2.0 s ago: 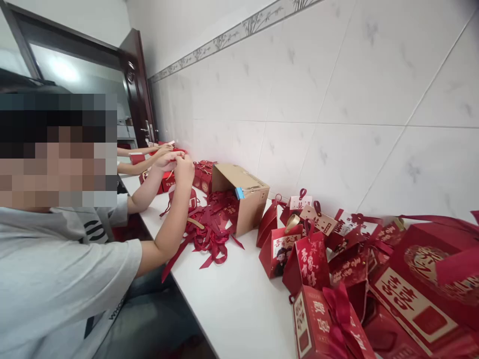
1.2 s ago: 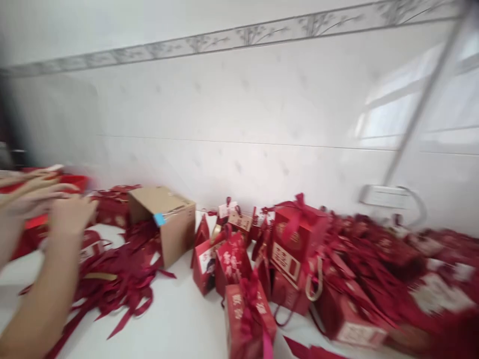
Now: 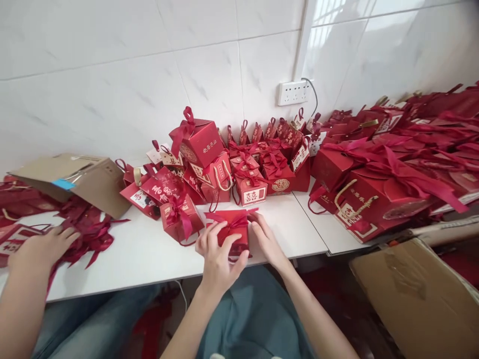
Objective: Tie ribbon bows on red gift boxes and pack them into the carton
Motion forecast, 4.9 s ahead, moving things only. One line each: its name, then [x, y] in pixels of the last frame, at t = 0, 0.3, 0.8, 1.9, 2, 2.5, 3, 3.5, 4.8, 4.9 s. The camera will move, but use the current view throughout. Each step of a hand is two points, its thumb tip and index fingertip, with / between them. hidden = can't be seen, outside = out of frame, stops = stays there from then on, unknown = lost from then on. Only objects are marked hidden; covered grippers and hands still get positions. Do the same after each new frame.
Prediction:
red gift box with plain lid and ribbon bow: [233, 232] [220, 240] [223, 232] [225, 230] [227, 230] [227, 231] [228, 231] [227, 230] [224, 233] [223, 234]
left hand: [242, 246]/[238, 236] [194, 252]/[193, 234] [199, 242]/[197, 230] [219, 228]/[222, 223] [219, 226]/[221, 224] [222, 227]/[223, 227] [223, 227]/[223, 228] [223, 227]/[223, 228] [220, 225]/[220, 223] [210, 221]/[209, 217]
right hand: [253, 221]/[247, 215] [271, 232]/[265, 247] [216, 281]/[220, 295] [200, 262]/[203, 279] [204, 266]/[204, 281] [217, 270]/[215, 287] [244, 231]/[252, 247] [233, 250]/[240, 269] [245, 212]/[256, 229] [235, 208]/[249, 224]

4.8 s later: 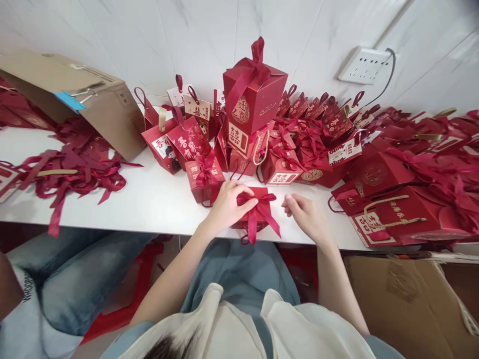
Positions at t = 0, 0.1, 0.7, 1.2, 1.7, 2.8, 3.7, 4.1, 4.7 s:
left hand: [253, 200]/[252, 198] [245, 194]/[244, 190] [240, 197]/[231, 210] [238, 197]/[232, 209] [234, 195]/[230, 208] [236, 193]/[228, 211] [235, 197]/[233, 211] stops
right hand: [285, 195]/[285, 213] [276, 188]/[280, 206] [271, 196]/[277, 212] [274, 196]/[276, 212] [285, 197]/[280, 209] [264, 227]/[268, 191] stops

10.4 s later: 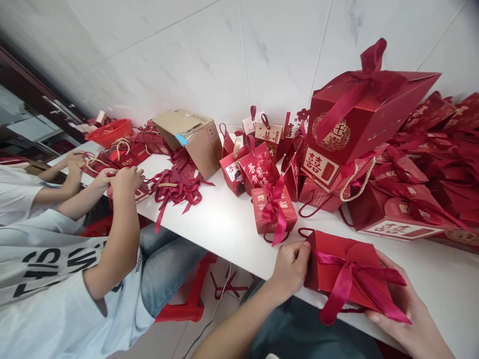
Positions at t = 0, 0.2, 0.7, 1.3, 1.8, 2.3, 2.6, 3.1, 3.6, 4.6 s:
red gift box with plain lid and ribbon bow: [348, 272] [348, 273] [348, 272] [345, 265] [347, 265] [352, 267] [352, 267] [348, 266] [393, 312] [429, 325]
left hand: [308, 240]/[302, 262] [309, 239]/[301, 262] [308, 239]/[301, 261] [309, 242]/[302, 258] [325, 247]/[312, 245] [357, 280]/[358, 287] [364, 293]/[369, 305] [360, 293]/[370, 307] [240, 252]/[250, 249] unknown
right hand: [360, 299]/[369, 251] [362, 300]/[370, 252] [362, 299]/[369, 251] [366, 309]/[370, 243] stops

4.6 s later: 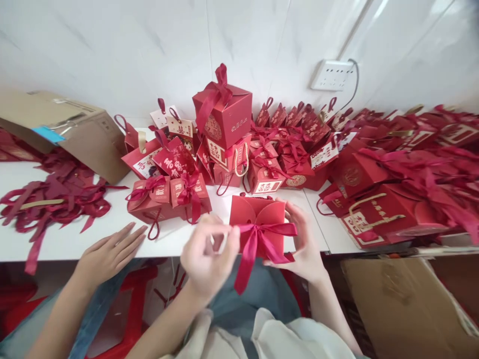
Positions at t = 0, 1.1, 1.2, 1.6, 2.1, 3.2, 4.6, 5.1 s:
red gift box with plain lid and ribbon bow: [257, 228] [380, 231] [366, 229] [358, 231] [418, 270] outside outside outside
right hand: [266, 265]/[288, 204] [427, 251]/[366, 227] [421, 254]/[381, 222] [338, 256]/[440, 240] [371, 284]/outside unknown

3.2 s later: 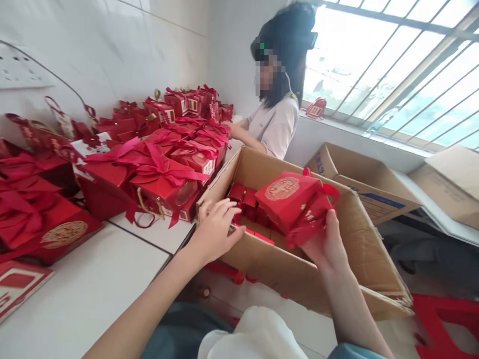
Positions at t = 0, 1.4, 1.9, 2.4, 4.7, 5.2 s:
red gift box with plain lid and ribbon bow: [294, 206] [280, 201] [287, 198] [286, 229] hidden hidden
left hand: [239, 223]/[240, 214] [236, 224]/[237, 227] [235, 224]/[237, 227] [236, 223]/[238, 226] [96, 325]/[94, 332] unknown
right hand: [323, 208]/[305, 198] [298, 192]/[284, 199] [304, 190]/[289, 193] [295, 239]/[289, 219] unknown

